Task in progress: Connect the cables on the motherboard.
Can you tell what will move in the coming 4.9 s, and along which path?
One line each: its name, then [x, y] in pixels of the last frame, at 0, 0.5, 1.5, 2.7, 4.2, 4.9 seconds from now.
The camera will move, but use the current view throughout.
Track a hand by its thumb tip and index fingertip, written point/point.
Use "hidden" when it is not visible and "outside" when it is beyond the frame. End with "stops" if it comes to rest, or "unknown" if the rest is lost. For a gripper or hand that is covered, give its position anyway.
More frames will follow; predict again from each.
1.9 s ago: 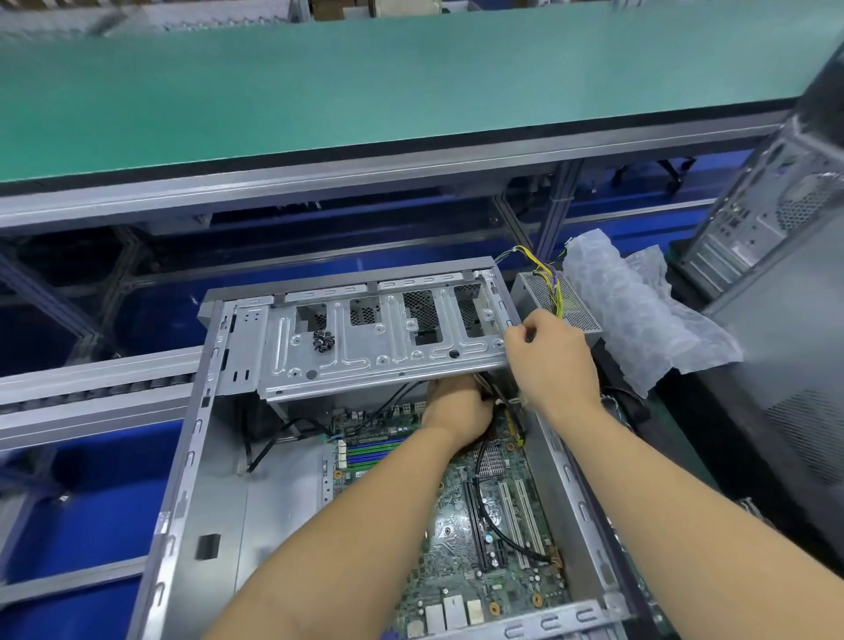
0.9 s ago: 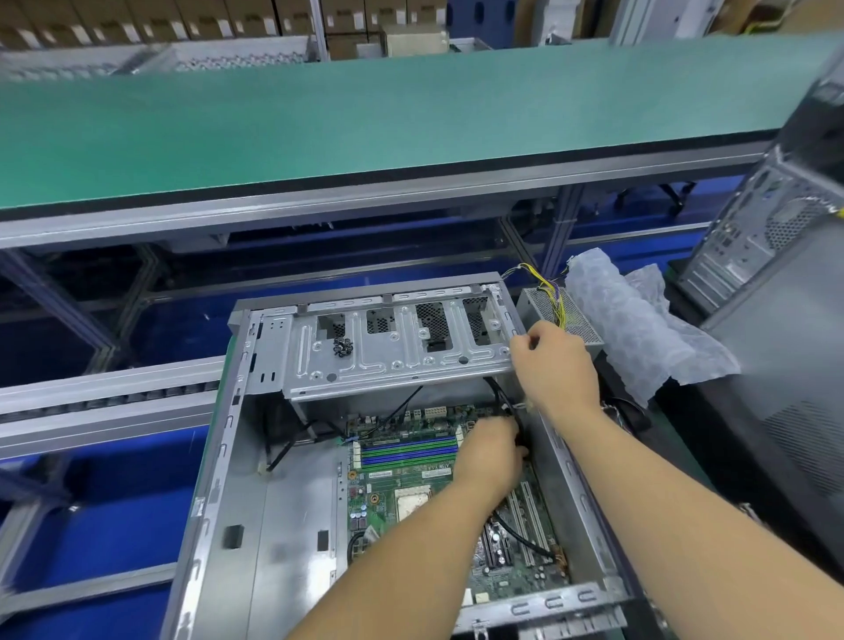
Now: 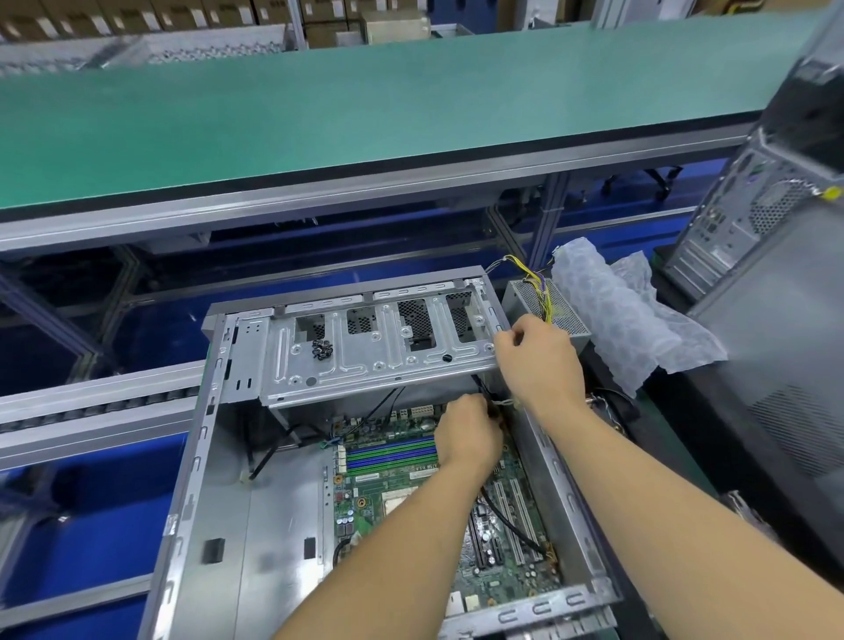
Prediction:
left hand: [486, 420]/[490, 428] [482, 419]/[489, 421] [483, 422]/[488, 428] [484, 422]/[491, 425] [479, 418]/[485, 425] [488, 407]/[490, 408]

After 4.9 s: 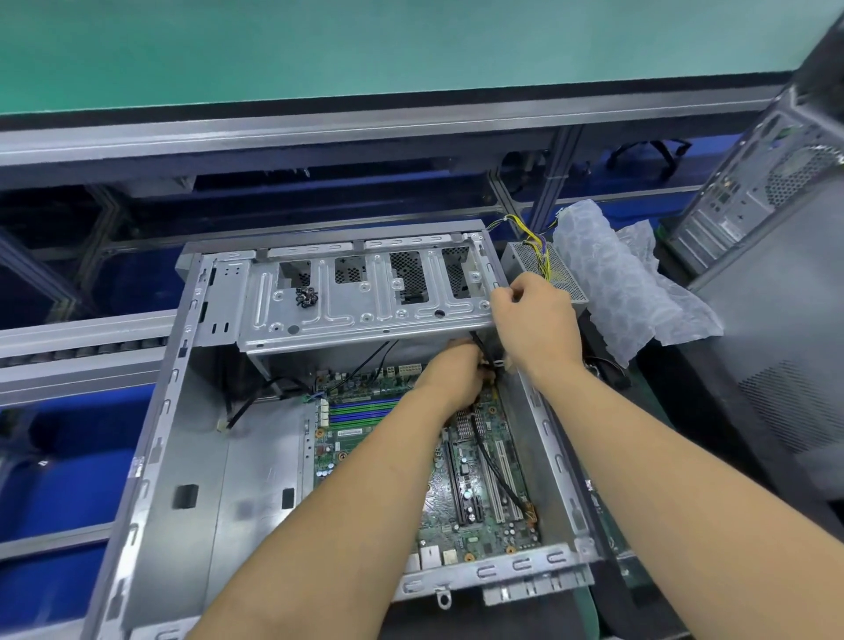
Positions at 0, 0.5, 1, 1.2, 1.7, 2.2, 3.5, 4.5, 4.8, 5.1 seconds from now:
left hand: [478, 368]/[481, 370] [480, 370]/[479, 375] [485, 372]/[479, 371] [485, 377]/[479, 377] [482, 382]/[482, 378] [491, 374]/[485, 369] [492, 370]/[477, 379] [484, 376]/[476, 374] [483, 372]/[481, 371] [441, 378]/[447, 390]

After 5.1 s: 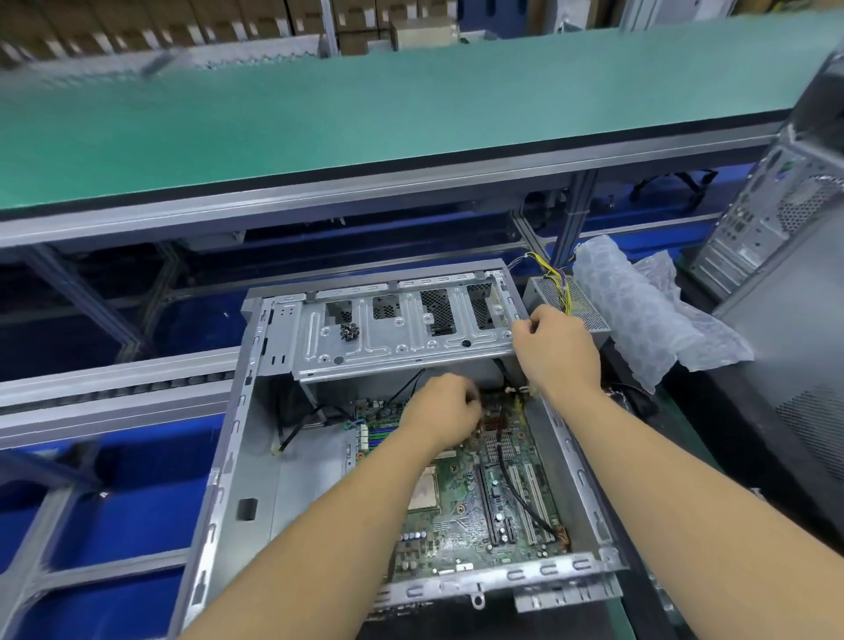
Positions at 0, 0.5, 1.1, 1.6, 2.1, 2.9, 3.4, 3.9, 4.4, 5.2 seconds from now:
thin black wire with blue connector: [402, 388] [402, 388] [402, 388] [402, 388] [402, 388] [402, 388] [373, 394] [409, 385] [376, 391] [398, 395]
left hand: [470, 404]/[475, 415] [394, 452]/[387, 475] [381, 460]/[369, 480] [381, 452]/[375, 473] [380, 440]/[374, 458] [323, 458]/[320, 461] [342, 445]/[341, 411] [345, 441]/[358, 423] [351, 413]/[347, 409] [366, 426]/[364, 420]
right hand: [529, 322]/[533, 342] [466, 457]/[476, 459] [517, 457]/[506, 452] [533, 446]/[527, 447] [516, 443]/[527, 420] [446, 427]/[443, 424] [374, 397]/[375, 397] [429, 402]/[421, 397] [377, 410]/[371, 399] [398, 394]/[389, 414]

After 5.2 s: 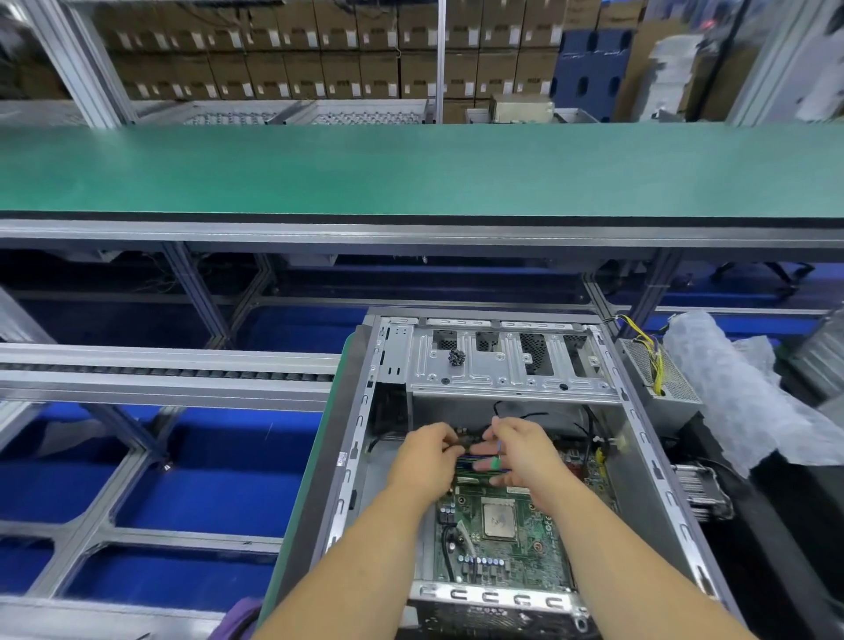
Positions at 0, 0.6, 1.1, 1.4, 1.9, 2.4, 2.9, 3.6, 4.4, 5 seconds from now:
thin black wire with blue connector: [491, 424] [485, 424] [460, 422] [459, 422] [458, 418] [458, 419] [455, 419] [454, 420] [456, 418] [476, 412]
left hand: [460, 445]/[457, 440] [435, 430]/[432, 411] [428, 451]/[430, 454] [427, 450]/[428, 439] [428, 452]/[431, 442] [428, 452]/[429, 443] [429, 454]/[430, 443] [429, 455]/[428, 439] [436, 443]/[430, 437] [438, 447]/[427, 442]
right hand: [494, 421]/[484, 438] [476, 448]/[473, 442] [451, 426]/[458, 429] [451, 433]/[452, 434] [449, 434]/[446, 433] [452, 436]/[448, 432] [446, 437]/[448, 437] [448, 438]/[447, 442] [451, 438]/[456, 446] [557, 463]/[565, 468]

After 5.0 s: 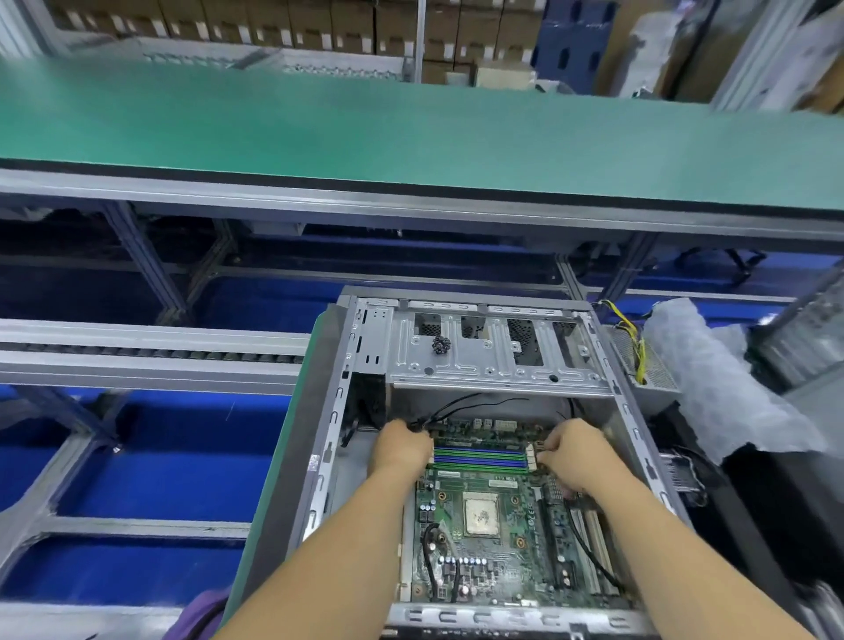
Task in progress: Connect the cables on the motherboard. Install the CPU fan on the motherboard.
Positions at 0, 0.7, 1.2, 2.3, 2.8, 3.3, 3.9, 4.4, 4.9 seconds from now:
black CPU fan with aluminium heatsink: [679, 474] [679, 474] [679, 474] [668, 488] [721, 446] [780, 401] [518, 424] [505, 476] [505, 477]
left hand: [418, 437]/[405, 431] [437, 428]/[416, 432] [544, 376]/[532, 396] [653, 408]/[649, 414] [656, 419]/[652, 396] [724, 455]/[710, 387] [528, 463]/[504, 400] [445, 420]/[456, 432] [419, 422]/[425, 434]
right hand: [541, 455]/[549, 459] [521, 443]/[537, 471] [547, 401]/[576, 439] [664, 506]/[650, 450] [691, 476]/[685, 395] [745, 439]/[698, 317] [504, 435]/[507, 373] [484, 522]/[503, 418] [485, 522]/[491, 417]

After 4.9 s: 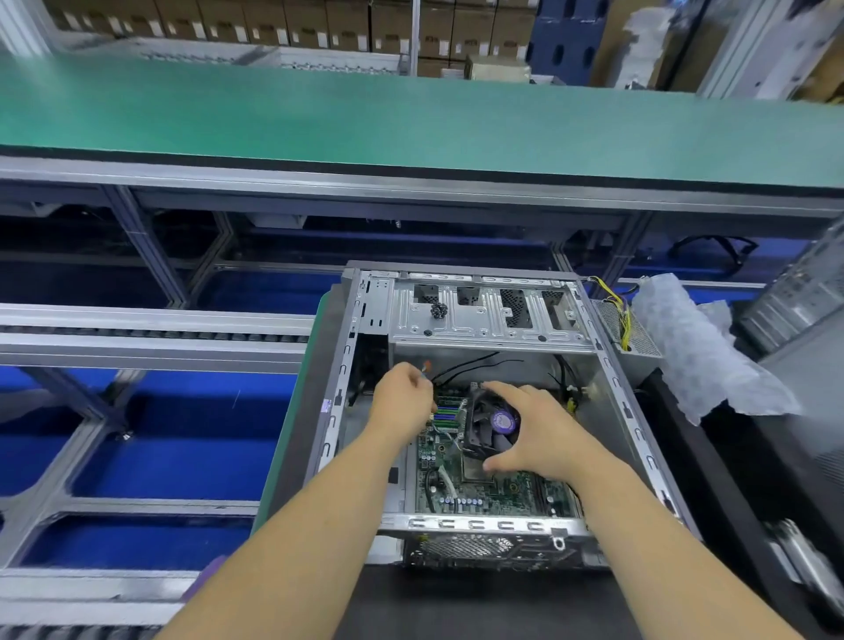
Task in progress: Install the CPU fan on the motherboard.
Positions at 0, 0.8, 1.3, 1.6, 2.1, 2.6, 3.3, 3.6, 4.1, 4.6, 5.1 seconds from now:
black CPU fan with aluminium heatsink: [497, 422] [490, 443] [483, 451] [483, 448] [483, 450] [484, 450] [485, 450] [482, 458] stops
left hand: [419, 380]/[425, 391] [426, 447]/[425, 449] [401, 447]/[411, 454] [407, 445]/[415, 456] [416, 436]/[414, 450] [433, 422]/[415, 443] [430, 418]/[417, 438] [438, 423]/[426, 430] [419, 403]/[428, 414] [390, 442]/[384, 439] [393, 457]/[390, 447]
right hand: [479, 464]/[484, 375] [477, 487]/[472, 400] [474, 496]/[465, 407] [471, 491]/[464, 402] [464, 497]/[464, 411] [485, 442]/[522, 441] [472, 443]/[501, 416] [460, 407]/[456, 392] [445, 411]/[446, 414] [449, 400]/[431, 406] [440, 417]/[429, 425]

